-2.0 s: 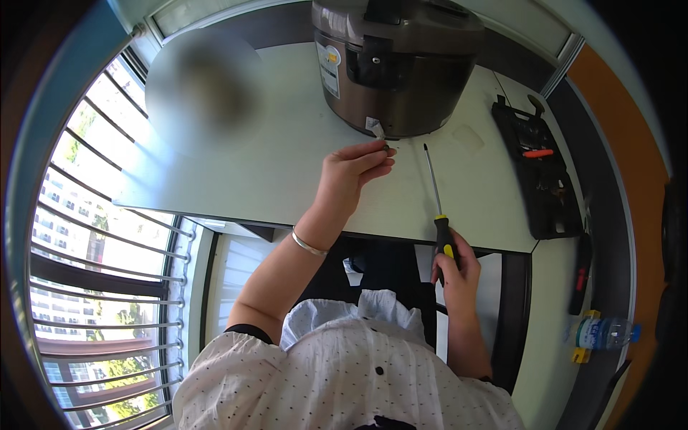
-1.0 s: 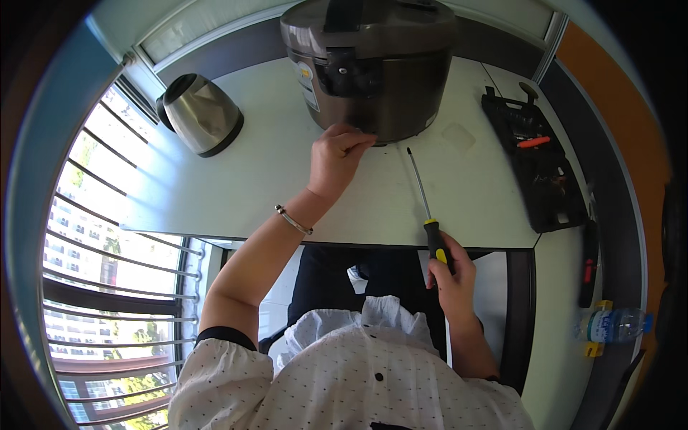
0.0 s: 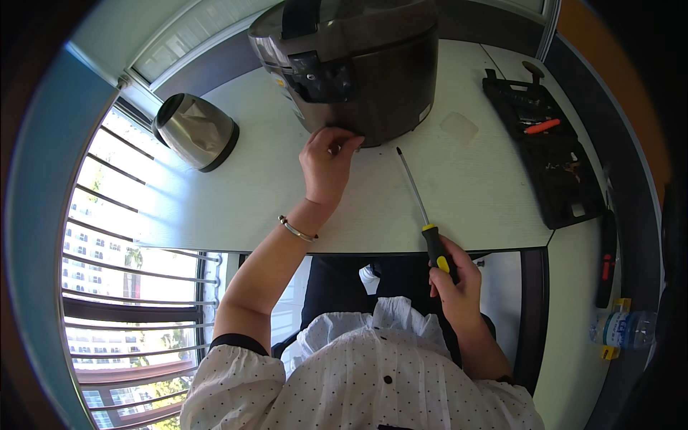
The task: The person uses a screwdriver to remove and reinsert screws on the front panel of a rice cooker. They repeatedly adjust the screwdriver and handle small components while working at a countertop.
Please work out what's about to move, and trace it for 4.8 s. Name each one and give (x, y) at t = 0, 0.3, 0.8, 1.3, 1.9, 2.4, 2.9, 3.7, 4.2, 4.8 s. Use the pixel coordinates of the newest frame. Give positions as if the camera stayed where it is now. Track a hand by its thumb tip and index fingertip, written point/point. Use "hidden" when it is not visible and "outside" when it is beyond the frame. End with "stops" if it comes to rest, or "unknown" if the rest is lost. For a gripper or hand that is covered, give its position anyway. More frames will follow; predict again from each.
black and yellow screwdriver: (428, 226) (429, 226) (430, 226) (433, 226) (432, 225) (422, 224) (402, 218) (402, 213) stops
left hand: (358, 139)/(351, 139) (358, 138)/(344, 140) (357, 138)/(343, 143) (363, 138)/(358, 139) (362, 141)/(361, 140) (364, 163)/(358, 155) (397, 199)/(416, 203) (397, 193)/(415, 201) (392, 190)/(413, 198) (394, 190)/(405, 200)
right hand: (434, 272)/(436, 236) (433, 271)/(436, 238) (434, 270)/(438, 236) (437, 270)/(440, 235) (439, 271)/(441, 237) (424, 269)/(431, 234) (403, 259)/(410, 231) (401, 252)/(407, 226) (404, 247)/(398, 231) (400, 253)/(402, 229)

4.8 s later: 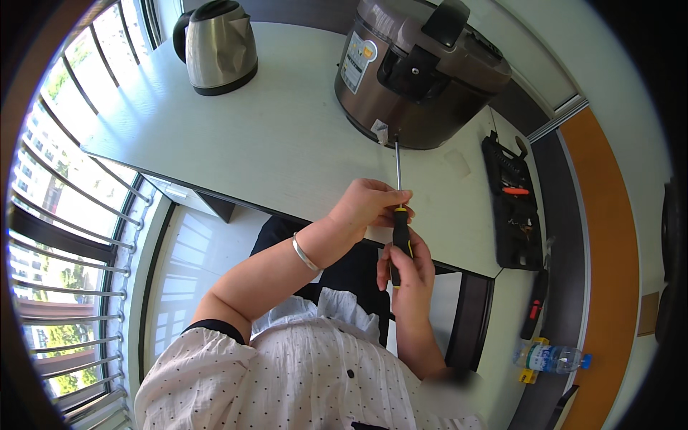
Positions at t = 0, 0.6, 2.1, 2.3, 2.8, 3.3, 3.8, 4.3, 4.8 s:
black and yellow screwdriver: (400, 210) (403, 210) (417, 228) (433, 220) (481, 181) (471, 202) (465, 200) stops
left hand: (404, 192)/(405, 203) (409, 192)/(404, 197) (385, 143)/(384, 143) (386, 137)/(382, 141) (404, 156)/(404, 153) (485, 198)/(487, 193) (509, 210)/(510, 208) (506, 212)/(507, 214) (500, 218)/(502, 217)
right hand: (397, 247)/(396, 227) (400, 245)/(397, 228) (412, 266)/(415, 239) (429, 257)/(433, 232) (474, 215)/(481, 205) (464, 230)/(476, 210) (455, 233)/(471, 209) stops

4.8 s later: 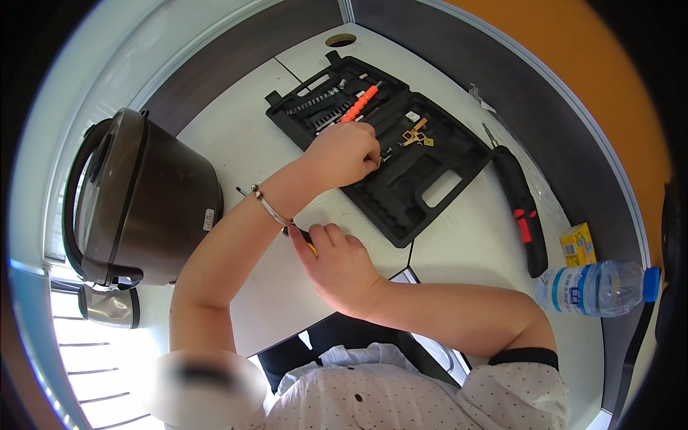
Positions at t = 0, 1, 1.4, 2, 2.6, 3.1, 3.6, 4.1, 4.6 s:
black and yellow screwdriver: (286, 228) (300, 244) (293, 234) (293, 230) (286, 227) (290, 222) (297, 217) stops
small metal screw: hidden hidden (421, 123) (405, 123) (344, 156) (234, 257) (206, 304) (201, 317) (207, 319)
left hand: (369, 165)/(371, 160) (420, 125)/(420, 121) (417, 123)/(418, 125) (397, 118)/(404, 120) (334, 164)/(341, 149) (221, 263)/(239, 250) (199, 310)/(201, 298) (198, 326)/(198, 311) (201, 324)/(203, 316)
right hand: (317, 266)/(301, 228) (312, 269)/(303, 244) (313, 265)/(299, 233) (314, 266)/(298, 231) (319, 261)/(299, 227) (323, 251)/(304, 223) (330, 242)/(308, 217) stops

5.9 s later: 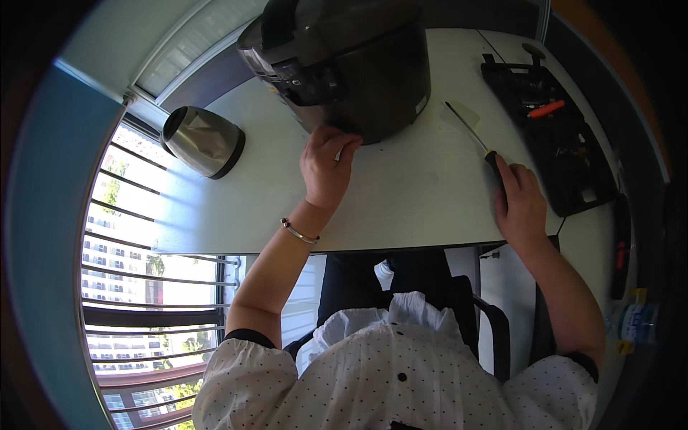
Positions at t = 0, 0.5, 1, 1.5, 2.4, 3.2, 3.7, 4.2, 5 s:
black and yellow screwdriver: (489, 154) (489, 154) (489, 154) (489, 153) (509, 167) (405, 219) (401, 214) (400, 210) (391, 209)
left hand: (356, 143)/(354, 139) (354, 139)/(353, 136) (355, 136)/(344, 137) (355, 138)/(345, 140) (402, 208)/(400, 199) (396, 199)/(409, 203) (395, 193)/(402, 200) (393, 189)/(403, 196) (383, 182)/(398, 188)
right hand: (504, 190)/(502, 158) (504, 189)/(501, 158) (504, 189)/(502, 159) (505, 188)/(503, 158) (521, 206)/(523, 172) (407, 268)/(419, 232) (400, 259)/(412, 224) (398, 256)/(410, 222) (405, 245)/(389, 230)

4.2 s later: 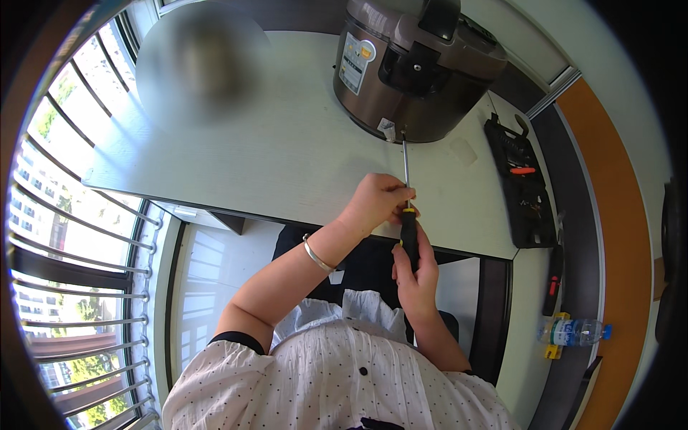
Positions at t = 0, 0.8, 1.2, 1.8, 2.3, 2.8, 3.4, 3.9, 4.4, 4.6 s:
left hand: (412, 190)/(412, 199) (410, 181)/(415, 190) (412, 179)/(411, 189) (413, 176)/(412, 183) (416, 178)/(411, 184) (418, 174)/(416, 180) (417, 170)/(414, 178) stops
right hand: (397, 249)/(413, 222) (424, 240)/(404, 224) (417, 240)/(406, 221) (420, 239)/(407, 220) (417, 240)/(411, 218) (430, 234)/(412, 217) (413, 236)/(404, 220) (424, 229)/(406, 218) (432, 225)/(405, 213) (414, 231)/(404, 216)

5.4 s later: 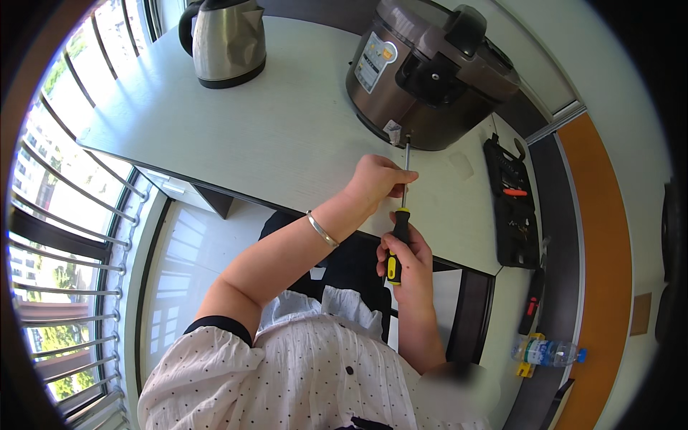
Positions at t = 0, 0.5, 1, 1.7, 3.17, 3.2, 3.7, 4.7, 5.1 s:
black and yellow screwdriver: (403, 210) (404, 212) (402, 218) (410, 246) (535, 244) (535, 245) (535, 245) (541, 245) (540, 240)
left hand: (415, 174)/(407, 180) (417, 178)/(407, 183) (396, 145)/(399, 153) (385, 151)/(387, 156) (499, 214)/(500, 210) (500, 215)/(502, 210) (502, 217)/(505, 213) (453, 68)/(475, 37) (479, 82)/(494, 52)
right hand: (391, 236)/(389, 217) (396, 240)/(391, 217) (393, 247)/(388, 225) (398, 277)/(399, 259) (521, 248)/(526, 244) (521, 249)/(526, 244) (520, 247)/(526, 244) (524, 250)/(531, 242) (526, 250)/(528, 241)

